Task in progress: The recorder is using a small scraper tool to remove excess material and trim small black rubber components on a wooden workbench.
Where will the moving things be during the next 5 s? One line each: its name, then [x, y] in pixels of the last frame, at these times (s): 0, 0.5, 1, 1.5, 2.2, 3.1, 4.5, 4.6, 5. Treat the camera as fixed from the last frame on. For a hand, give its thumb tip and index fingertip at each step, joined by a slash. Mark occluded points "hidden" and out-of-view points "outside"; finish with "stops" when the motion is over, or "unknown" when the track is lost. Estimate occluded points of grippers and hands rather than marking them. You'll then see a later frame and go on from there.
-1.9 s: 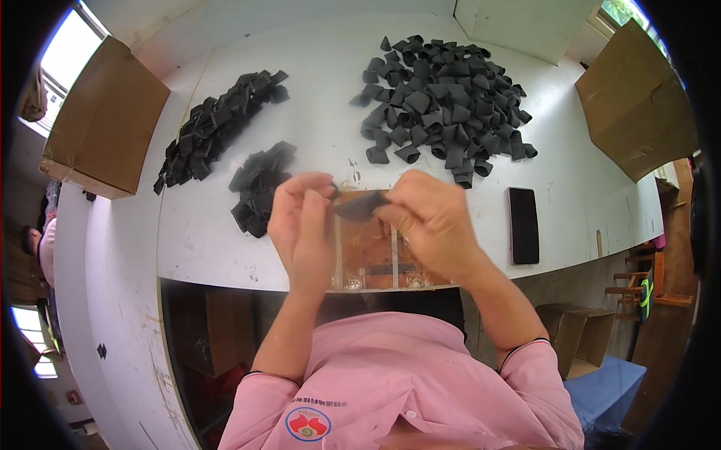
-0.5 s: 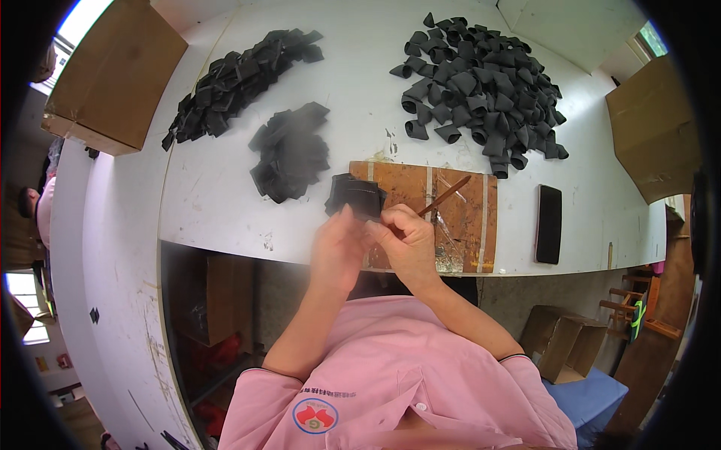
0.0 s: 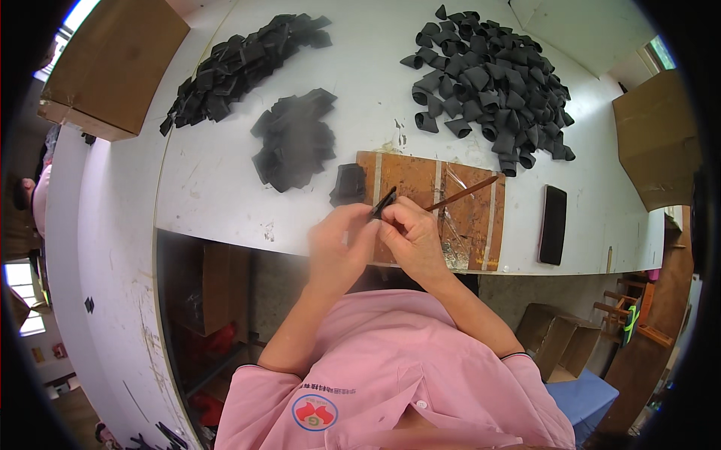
black rubber sleeve: [382, 206] [366, 209] [368, 211] [386, 218] [388, 225] [462, 219] [453, 186] stops
left hand: [370, 221]/[367, 211] [357, 212]/[359, 216] [368, 221]/[367, 222] [374, 218]/[367, 213] [390, 238]/[389, 241] [430, 201]/[446, 179] [422, 170]/[427, 176] [420, 175]/[423, 172] [428, 183]/[434, 172]
right hand: [380, 224]/[388, 226] [371, 228]/[381, 230] [371, 223]/[376, 212] [396, 229]/[399, 217] [400, 241]/[402, 232] [486, 190]/[478, 211] [464, 194]/[477, 188] [462, 198]/[475, 192] [465, 196]/[471, 190]

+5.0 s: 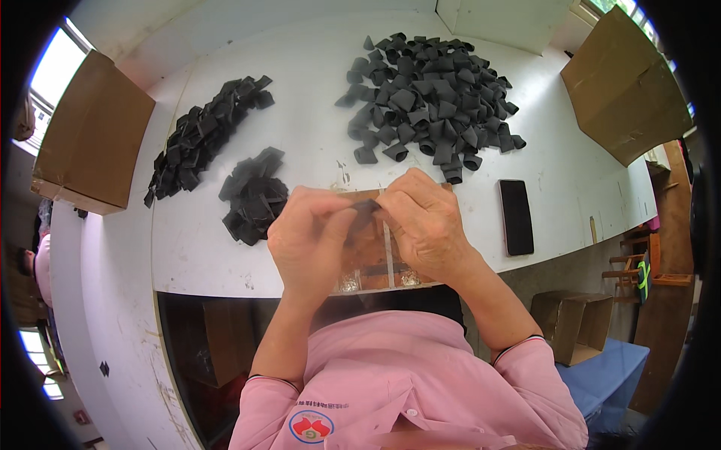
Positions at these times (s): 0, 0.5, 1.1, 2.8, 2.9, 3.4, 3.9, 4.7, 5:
black rubber sleeve: hidden hidden [393, 242] [373, 245] [375, 240] [377, 236] [379, 230] [359, 212] [353, 214]
left hand: [346, 213]/[343, 204] [345, 228]/[339, 220] [351, 252]/[358, 236] [357, 248]/[355, 246] [356, 248]/[355, 246] [360, 258]/[357, 242] [352, 236]/[353, 210] [339, 197]/[340, 193] [320, 209]/[331, 210]
right hand: [383, 216]/[385, 210] [408, 217]/[401, 237] [395, 235]/[383, 240] [381, 244]/[385, 244] [384, 242]/[389, 240] [381, 245]/[383, 241] [386, 209]/[392, 233] [360, 233]/[379, 200] [375, 221]/[381, 210]

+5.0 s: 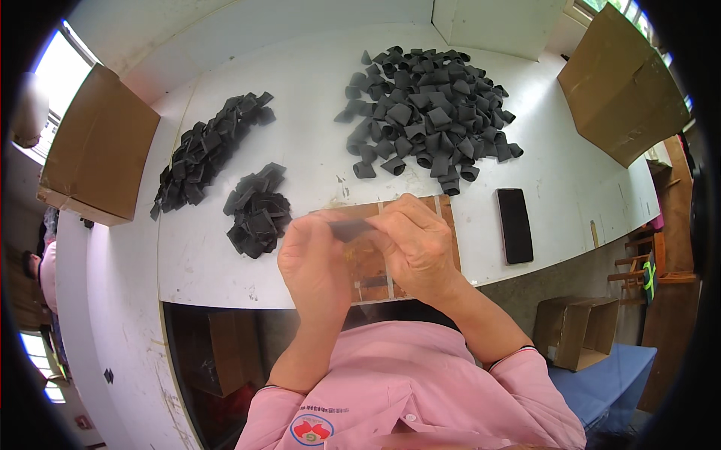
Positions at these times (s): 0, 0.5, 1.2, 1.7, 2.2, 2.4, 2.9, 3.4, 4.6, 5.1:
black rubber sleeve: [350, 228] [452, 86] hidden hidden hidden hidden hidden hidden hidden hidden
black rubber sleeve: hidden hidden [320, 234] [351, 281] [347, 264] [343, 265] [353, 279] [363, 232] [345, 226] hidden
left hand: [317, 225]/[328, 225] [321, 240]/[310, 225] [303, 240]/[307, 237] [324, 269]/[326, 255] [345, 283]/[343, 283] [347, 277]/[342, 276] [348, 274]/[344, 263] [336, 221]/[351, 208] [327, 227]/[332, 225] [311, 258]/[296, 244]
right hand: [370, 235]/[375, 224] [429, 154]/[413, 155] [349, 280]/[353, 270] [352, 266]/[345, 254] [356, 276]/[360, 259] [357, 278]/[356, 273] [370, 271]/[370, 279] [371, 205]/[374, 229] [371, 235]/[384, 235] [408, 215]/[402, 222]

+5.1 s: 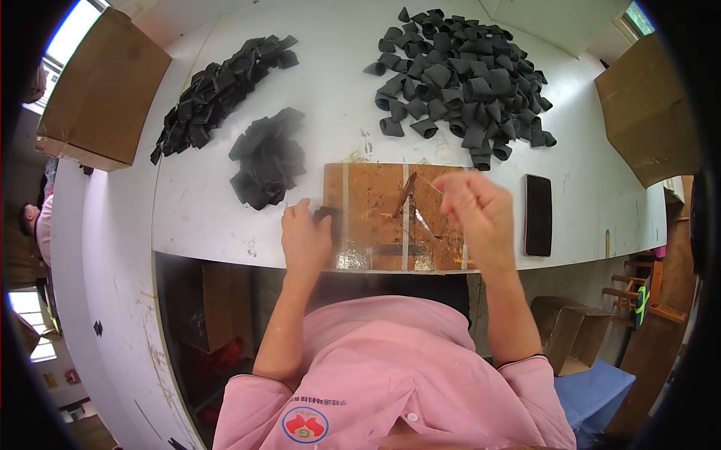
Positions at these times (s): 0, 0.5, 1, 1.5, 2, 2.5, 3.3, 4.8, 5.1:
black rubber sleeve: [328, 220] [366, 228] [383, 269] [377, 223] [393, 236] [403, 201] [391, 179] hidden hidden
left hand: [321, 215]/[306, 199] [355, 245]/[357, 227] [372, 254]/[373, 250] [379, 238]/[376, 233] [374, 230]/[372, 212] [370, 179]/[386, 169] [347, 177]/[355, 175] outside [154, 442]/[163, 431]
right hand: [446, 185]/[437, 191] [383, 233]/[376, 233] [397, 258]/[401, 261] [396, 239]/[396, 230] [408, 232]/[403, 247] [411, 173]/[406, 197] [410, 198]/[422, 187] [433, 200]/[437, 201] [435, 201]/[438, 201]

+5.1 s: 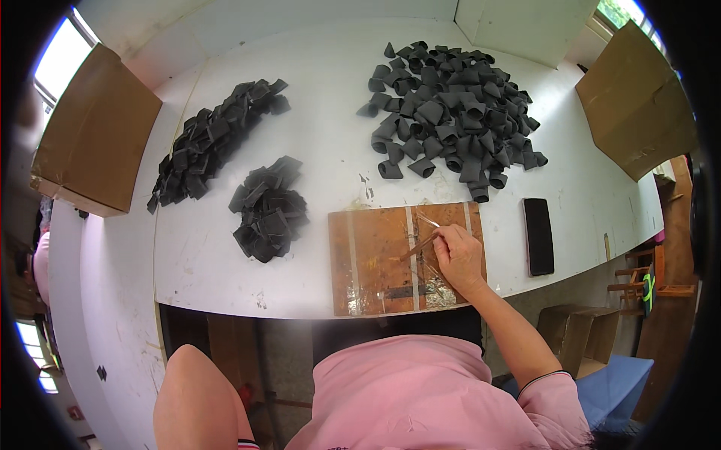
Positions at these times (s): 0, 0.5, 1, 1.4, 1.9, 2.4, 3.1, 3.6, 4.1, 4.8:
black rubber sleeve: hidden hidden hidden hidden hidden [378, 279] [406, 309] [401, 290] [414, 260] [410, 230]
left hand: outside [251, 383]/[243, 382] [295, 222]/[280, 203] [287, 216]/[287, 214] [321, 266]/[319, 259] [365, 292]/[363, 285] [367, 296]/[377, 306] [396, 296]/[393, 292] [406, 270]/[401, 257] [384, 235]/[403, 210]

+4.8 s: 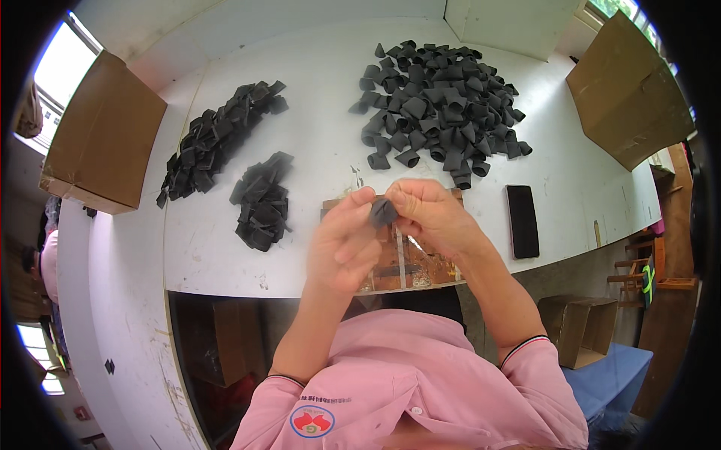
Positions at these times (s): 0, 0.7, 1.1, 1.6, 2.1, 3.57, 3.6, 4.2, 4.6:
black rubber sleeve: [382, 210] [385, 215] [364, 204] [381, 215] [401, 209] [380, 207] [380, 206] stops
left hand: [360, 215]/[376, 194] [369, 211]/[355, 177] [340, 203]/[349, 201] [369, 223]/[370, 205] [381, 213]/[389, 196] [370, 214]/[370, 201] [376, 214]/[376, 203] [354, 218]/[348, 204] [351, 219]/[353, 204]
right hand: [394, 193]/[395, 218] [391, 204]/[397, 211] [384, 221]/[396, 208] [393, 228]/[397, 206] [398, 218]/[397, 214] [398, 217]/[398, 203] [399, 217]/[397, 203] [400, 213]/[396, 198] [405, 204]/[405, 198]

